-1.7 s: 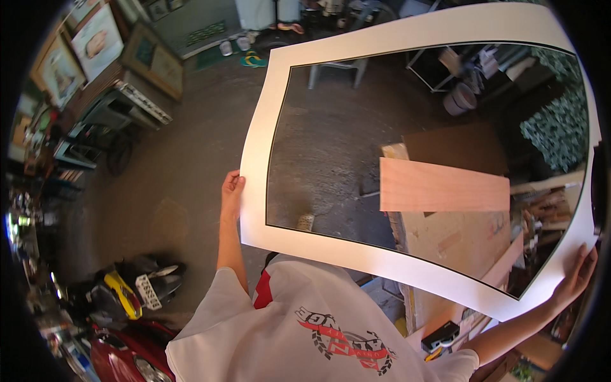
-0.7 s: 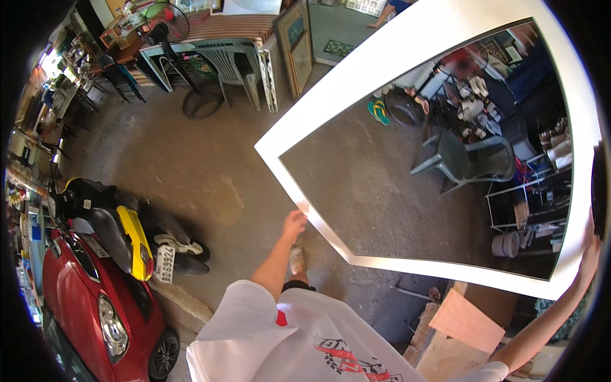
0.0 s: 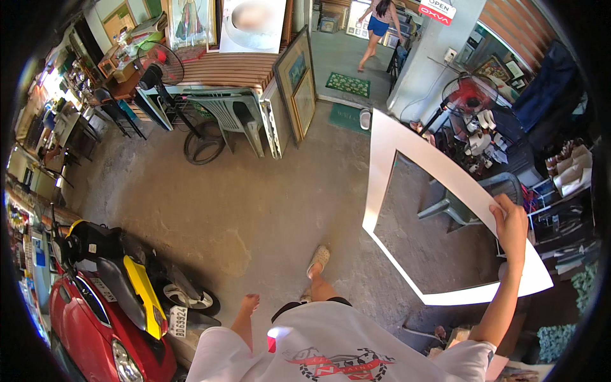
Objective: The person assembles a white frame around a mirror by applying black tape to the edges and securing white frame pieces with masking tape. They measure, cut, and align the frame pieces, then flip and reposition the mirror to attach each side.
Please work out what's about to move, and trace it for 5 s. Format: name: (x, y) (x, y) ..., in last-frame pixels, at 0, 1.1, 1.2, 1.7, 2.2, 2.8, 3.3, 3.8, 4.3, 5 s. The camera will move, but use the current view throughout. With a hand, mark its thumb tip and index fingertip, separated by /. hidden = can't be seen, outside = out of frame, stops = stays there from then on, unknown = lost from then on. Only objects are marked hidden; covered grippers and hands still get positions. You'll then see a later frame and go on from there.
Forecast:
white mat frame with black inner edge: (444, 220) (395, 120) (390, 116) (397, 115) (413, 122) (460, 169) (501, 194) (531, 218) (539, 212) (529, 182)
left hand: (259, 294)/(259, 296) (268, 202)/(267, 205) (265, 194)/(265, 198) (261, 191)/(260, 193) (267, 186)/(266, 189) (298, 164)/(298, 167) (306, 191)/(304, 192) (491, 133)/(491, 113) (522, 123)/(522, 129) (512, 103)/(512, 114)
right hand: (495, 206)/(496, 203) (472, 123)/(472, 123) (468, 118)/(469, 119) (459, 114)/(463, 112) (468, 130)/(472, 131) (510, 162)/(514, 158) (563, 188)/(567, 188) unknown

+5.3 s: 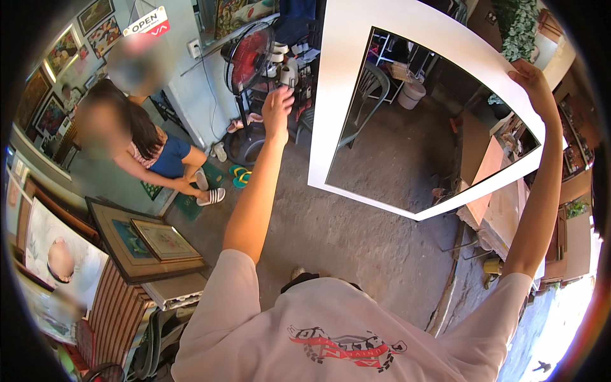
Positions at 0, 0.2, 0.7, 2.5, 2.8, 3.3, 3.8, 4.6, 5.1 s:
white mat frame with black inner edge: (425, 119) (421, 123) (400, 143) (243, 280) (210, 297) (131, 252) (87, 180) (81, 127) (77, 106)
left hand: (280, 89)/(287, 89) (266, 174)/(270, 171) (259, 305)/(263, 306) (250, 354)/(248, 355) (255, 369)/(254, 370) (188, 323)/(186, 324) (118, 246)/(117, 248) (88, 163)/(87, 164) (72, 142)/(71, 143)
right hand: (509, 71)/(509, 69) (503, 75)/(505, 75) (477, 106)/(479, 107) (240, 253)/(229, 258) (178, 274)/(173, 279) (95, 208)/(95, 208) (71, 135)/(71, 134) (82, 85)/(82, 84) (83, 75)/(83, 74)

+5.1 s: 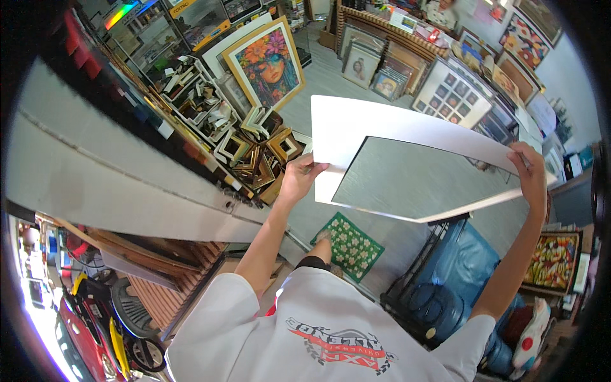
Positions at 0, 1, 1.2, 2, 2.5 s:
white mat frame with black inner edge: (420, 167) (406, 76) (399, 63) (366, 32) (346, 22)
left hand: (326, 167)/(325, 161) (308, 127)/(305, 134) (300, 136)/(299, 145) (257, 41)/(249, 39) (251, 48)/(245, 44)
right hand: (511, 153)/(513, 150) (458, 58)/(457, 56) (439, 42)/(439, 41) (394, 8)/(396, 7) (372, 2)/(373, 2)

